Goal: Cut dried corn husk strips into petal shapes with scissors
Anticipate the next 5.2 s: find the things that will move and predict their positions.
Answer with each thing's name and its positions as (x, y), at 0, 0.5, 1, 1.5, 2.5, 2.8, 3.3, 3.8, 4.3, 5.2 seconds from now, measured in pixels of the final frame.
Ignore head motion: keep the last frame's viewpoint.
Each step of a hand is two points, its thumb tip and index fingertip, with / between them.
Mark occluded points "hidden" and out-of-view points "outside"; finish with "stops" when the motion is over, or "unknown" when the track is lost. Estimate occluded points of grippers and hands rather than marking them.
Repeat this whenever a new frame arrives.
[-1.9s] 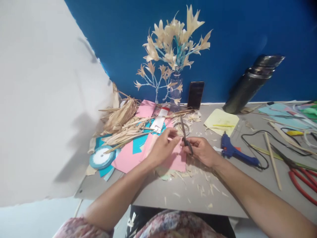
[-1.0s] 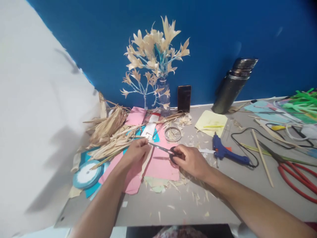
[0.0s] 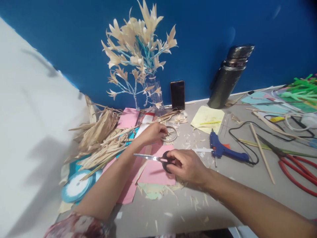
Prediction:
black-handled scissors: (158, 159) (159, 158) (158, 159) (163, 150) (171, 149) (167, 155) (168, 156) (165, 162) (175, 141) (184, 140)
pale corn husk strip: (141, 171) (141, 171) (141, 171) (143, 159) (147, 138) (153, 140) (154, 141) (151, 148) (156, 151) (167, 154)
left hand: (164, 135)/(167, 136) (168, 132)/(167, 131) (153, 135)/(153, 138) (145, 154)/(143, 159) (145, 146)/(141, 137) (149, 148)/(143, 138) (148, 145)/(144, 138) (153, 147)/(152, 153) (153, 148)/(151, 150) (163, 157)/(163, 160)
right hand: (169, 165)/(168, 162) (169, 163)/(167, 162) (169, 165)/(168, 165) (171, 158)/(170, 153) (168, 160)/(171, 157) (165, 170)/(171, 167) (164, 169)/(175, 168) (172, 169)/(181, 171) (167, 160)/(170, 153) (171, 154)/(174, 148)

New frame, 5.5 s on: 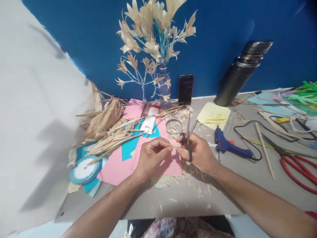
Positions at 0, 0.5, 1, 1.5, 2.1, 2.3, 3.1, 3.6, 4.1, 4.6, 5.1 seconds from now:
black-handled scissors: (188, 134) (189, 136) (187, 140) (174, 150) (170, 155) stops
pale corn husk strip: (176, 145) (175, 147) (176, 150) (156, 133) (150, 133) stops
left hand: (173, 149)/(171, 151) (175, 150)/(171, 146) (175, 152)/(175, 155) (159, 136)/(156, 139) (151, 132)/(149, 136) (151, 132)/(149, 137) (152, 132)/(150, 136) (151, 132)/(149, 136) (155, 134)/(152, 139) (151, 132)/(149, 137) (156, 135)/(152, 141)
right hand: (177, 151)/(179, 143) (178, 150)/(180, 145) (178, 153)/(180, 147) (175, 159)/(174, 169) (173, 168)/(176, 178) (174, 167)/(176, 177) (174, 166)/(176, 177) (174, 168)/(176, 178) (174, 164)/(177, 177) (175, 167)/(175, 178) (175, 165)/(176, 177)

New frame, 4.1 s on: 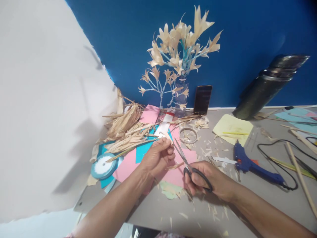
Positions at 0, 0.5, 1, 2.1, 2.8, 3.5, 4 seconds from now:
pale corn husk strip: (168, 138) (168, 139) (169, 139) (175, 147) stops
left hand: (172, 141)/(169, 145) (169, 139)/(166, 143) (174, 142)/(168, 147) (179, 147)/(173, 153) stops
right hand: (192, 175)/(191, 189) (192, 178)/(189, 189) (192, 175)/(191, 189) (188, 171)/(190, 189) (187, 169)/(191, 186) (191, 167)/(193, 187) (188, 168)/(192, 184)

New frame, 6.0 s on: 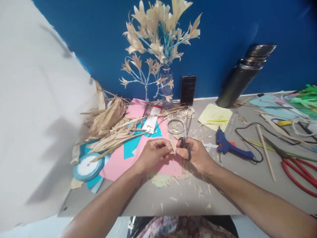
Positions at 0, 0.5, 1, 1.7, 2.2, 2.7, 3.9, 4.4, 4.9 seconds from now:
black-handled scissors: (186, 136) (183, 140) (181, 147) (178, 150) (179, 150) (180, 149) (187, 139) (182, 147) (187, 140)
pale corn husk strip: (173, 145) (174, 150) (174, 154) (173, 154) (175, 155) (175, 156) (175, 148) (176, 150) (177, 155)
left hand: (174, 147)/(171, 150) (168, 143)/(172, 139) (170, 153)/(172, 155) (164, 151)/(168, 154) (170, 158)/(170, 162) (170, 156)/(171, 160) (173, 147)/(173, 147) (173, 155)/(177, 151) (166, 151)/(168, 155)
right hand: (175, 151)/(178, 146) (177, 154)/(179, 151) (178, 157)/(180, 154) (181, 160)/(183, 159) (180, 159)/(180, 156) (178, 159)/(180, 157) (176, 152)/(180, 147) (180, 156)/(182, 154) (183, 152)/(185, 150)

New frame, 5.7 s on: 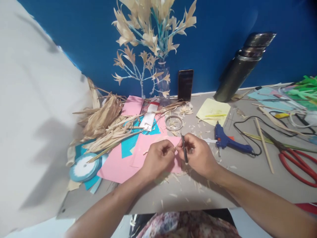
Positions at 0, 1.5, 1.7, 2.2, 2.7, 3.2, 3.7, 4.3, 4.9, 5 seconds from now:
black-handled scissors: (183, 142) (191, 138) (188, 141) (191, 131) (193, 130) (191, 132) (189, 133) (194, 129) (197, 124) (192, 127)
pale corn husk strip: (175, 149) (176, 143) (175, 148) (177, 144) (181, 152) (181, 155) (181, 156) (180, 146) (176, 145) (173, 140)
left hand: (173, 151)/(176, 154) (168, 141)/(172, 151) (174, 149)/(173, 154) (178, 149)/(173, 153) (179, 154)/(174, 157) (180, 157)/(174, 160) (181, 159)/(176, 162) (175, 148)/(174, 151) (176, 150)/(172, 151) (173, 147)/(169, 147)
right hand: (182, 151)/(183, 149) (189, 146)/(186, 143) (186, 149)/(183, 147) (180, 147)/(181, 141) (186, 147)/(187, 145) (183, 148)/(185, 145) (182, 153)/(182, 149) (183, 145)/(183, 142) (185, 141)/(186, 141) (185, 137)/(185, 143)

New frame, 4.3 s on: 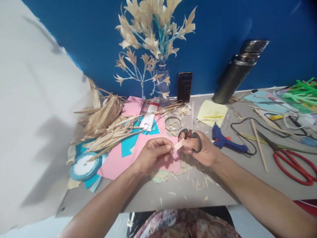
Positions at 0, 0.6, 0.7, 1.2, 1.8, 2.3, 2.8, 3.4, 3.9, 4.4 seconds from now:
black-handled scissors: (192, 129) (195, 124) (190, 127) (170, 147) (171, 147) (171, 148) (171, 148) (177, 140) (174, 156) (174, 156)
pale corn husk strip: (179, 145) (175, 143) (172, 139) (163, 133) (163, 136) (163, 135) (161, 135) (159, 137) (155, 141) (154, 143)
left hand: (174, 147)/(173, 149) (175, 148)/(171, 150) (172, 146)/(168, 146) (165, 139)/(161, 141) (165, 140)/(162, 143) (165, 141)/(161, 143) (163, 140)/(159, 143) (157, 141)/(153, 141) (153, 142)/(149, 142) (151, 143)/(148, 143)
right hand: (181, 144)/(182, 141) (183, 140)/(184, 140) (183, 136)/(183, 142) (171, 155)/(172, 168) (170, 156)/(175, 169) (170, 156)/(176, 170) (170, 156)/(178, 170) (177, 148)/(179, 164) (178, 169)/(182, 176) (180, 171)/(183, 178)

